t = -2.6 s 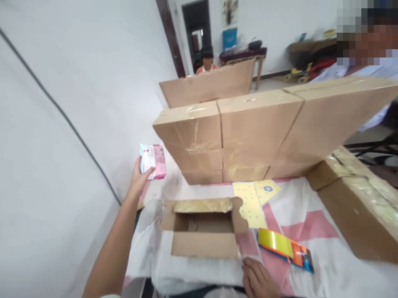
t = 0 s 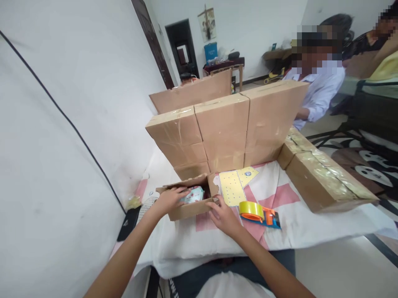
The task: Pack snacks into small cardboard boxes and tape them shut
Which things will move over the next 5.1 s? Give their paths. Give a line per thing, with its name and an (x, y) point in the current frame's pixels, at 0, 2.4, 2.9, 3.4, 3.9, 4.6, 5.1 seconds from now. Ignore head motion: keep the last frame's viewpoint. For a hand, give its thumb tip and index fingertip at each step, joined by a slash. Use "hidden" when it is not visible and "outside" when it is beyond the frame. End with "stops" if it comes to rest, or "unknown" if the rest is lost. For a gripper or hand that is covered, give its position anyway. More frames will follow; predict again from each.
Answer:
small cardboard box: (188, 199) hidden (193, 241) (191, 237) (188, 230) (185, 216) (185, 217)
pink and white soft packet: (192, 195) (195, 223) (197, 230) (197, 230) hidden hidden hidden
orange and blue tape dispenser with yellow roll: (259, 214) (259, 214) (259, 214) (259, 214) (259, 214) (256, 214) (235, 216)
left hand: (184, 202)/(191, 193) (194, 231)/(192, 209) (168, 227)/(172, 223) (175, 261)/(174, 237) (169, 236)/(157, 224) (195, 230)/(196, 215) (239, 251)/(234, 229)

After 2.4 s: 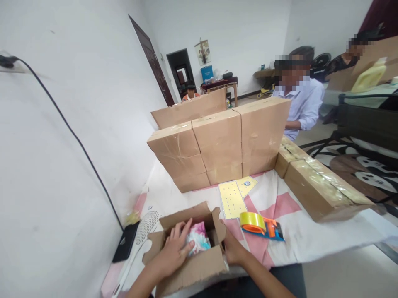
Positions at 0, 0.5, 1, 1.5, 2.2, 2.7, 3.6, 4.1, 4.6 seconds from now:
small cardboard box: hidden (192, 257) (192, 252) (188, 245) (185, 230) stops
pink and white soft packet: (195, 238) (197, 246) (197, 246) hidden hidden hidden hidden hidden hidden
orange and blue tape dispenser with yellow roll: (261, 226) (261, 226) (261, 226) (261, 226) (257, 226) (236, 228) (242, 223) (243, 220) (250, 214)
left hand: (193, 246)/(191, 222) (167, 242)/(170, 238) (173, 281)/(172, 254) (168, 253)/(155, 241) (195, 246)/(196, 229) (241, 266)/(234, 242) (239, 235)/(243, 241) (241, 238)/(243, 252) (239, 260)/(240, 277)

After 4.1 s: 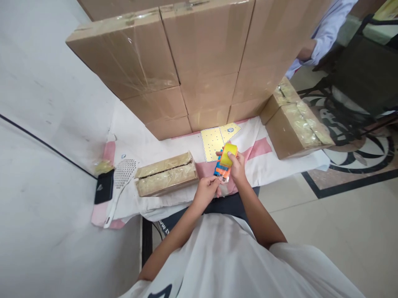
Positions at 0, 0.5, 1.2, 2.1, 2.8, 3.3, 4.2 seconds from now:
strip of clear tape: (220, 184) (220, 184) (214, 202) (198, 190) (172, 181) (141, 187) (148, 181)
left hand: (224, 176)/(223, 185) (219, 190)/(217, 199) (207, 197)/(207, 204) (189, 188)/(194, 192) (151, 202)/(152, 193) (146, 193)/(144, 182) (154, 203)/(149, 190)
right hand: (227, 152)/(222, 151) (234, 146)/(231, 145) unknown

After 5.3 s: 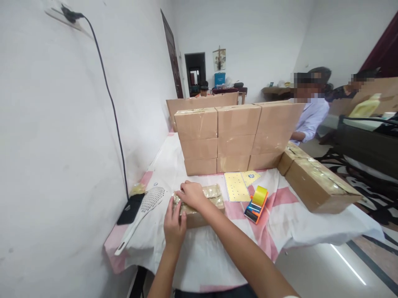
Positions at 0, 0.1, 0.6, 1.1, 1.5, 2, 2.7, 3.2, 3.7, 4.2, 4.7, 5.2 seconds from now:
small cardboard box: (200, 205) (200, 206) (198, 206) (197, 207) (197, 206) (198, 206) (197, 207) (194, 205) (196, 206) (195, 205) (195, 204) (193, 196)
round blue and white sticker: (251, 176) (251, 176) (251, 176) (251, 176) (251, 176) (251, 176) (251, 176) (251, 176) (251, 176) (251, 176) (254, 170) (227, 197)
left hand: (183, 211)/(181, 200) (182, 212)/(179, 201) (179, 218)/(175, 207) (179, 218)/(174, 208) (179, 218)/(175, 208) (180, 218)/(176, 208) (181, 217)/(176, 208) (179, 218)/(174, 208) (180, 218)/(173, 207) (182, 219)/(173, 209) (180, 214)/(175, 206) (221, 206)/(216, 199)
right hand: (177, 192)/(182, 191) (175, 194)/(182, 191) (171, 198)/(182, 191) (175, 192)/(182, 190) (180, 189)/(182, 190) (171, 196)/(183, 191) (171, 196)/(182, 192) (181, 197)/(182, 194) (247, 193)/(243, 191) (254, 179)/(256, 180) (256, 172)/(258, 174) (232, 198)/(234, 203)

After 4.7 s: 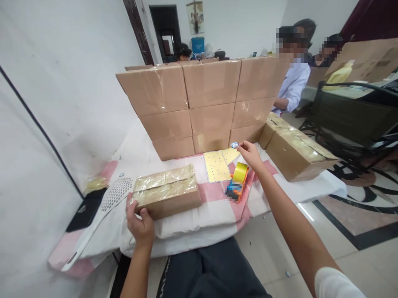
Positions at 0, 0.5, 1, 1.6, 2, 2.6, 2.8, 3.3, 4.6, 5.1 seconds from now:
small cardboard box: (167, 192) (164, 183) stops
round blue and white sticker: (234, 145) (198, 181) (203, 185) (211, 184) (226, 181) (236, 181) (236, 179) (231, 179) (225, 181) (221, 181)
round blue and white sticker: hidden hidden hidden hidden (215, 186) (211, 161) stops
left hand: (145, 208)/(137, 200) (191, 193)/(186, 184) (203, 187)/(204, 188) (208, 187)/(210, 190) (216, 185)/(217, 188) (218, 161)/(215, 160) (224, 172)/(224, 174) (230, 182)/(229, 183) (224, 180)/(221, 186) (223, 180)/(221, 184)
right hand: (236, 147)/(239, 149) (206, 181)/(208, 186) (207, 186)/(212, 184) (217, 184)/(213, 185) (229, 180)/(227, 181) (238, 180)/(233, 178) (237, 179)/(235, 177) (234, 179)/(234, 178) (227, 181)/(225, 183) (231, 164)/(231, 173)

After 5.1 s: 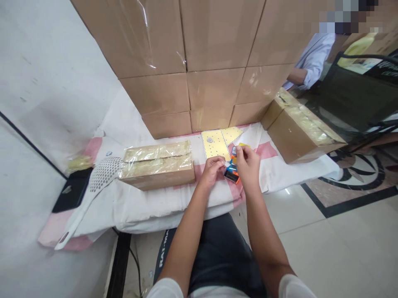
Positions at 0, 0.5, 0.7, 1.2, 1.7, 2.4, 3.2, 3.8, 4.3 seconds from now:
round blue and white sticker: (225, 164) (223, 162) (223, 161) (222, 163) (224, 162) (208, 161) (194, 162) stops
left hand: (225, 162)/(222, 166) (223, 159)/(221, 163) (223, 158)/(220, 163) (224, 160)/(221, 164) (223, 160)/(220, 165) (162, 176)/(168, 171) (132, 168)/(128, 154) stops

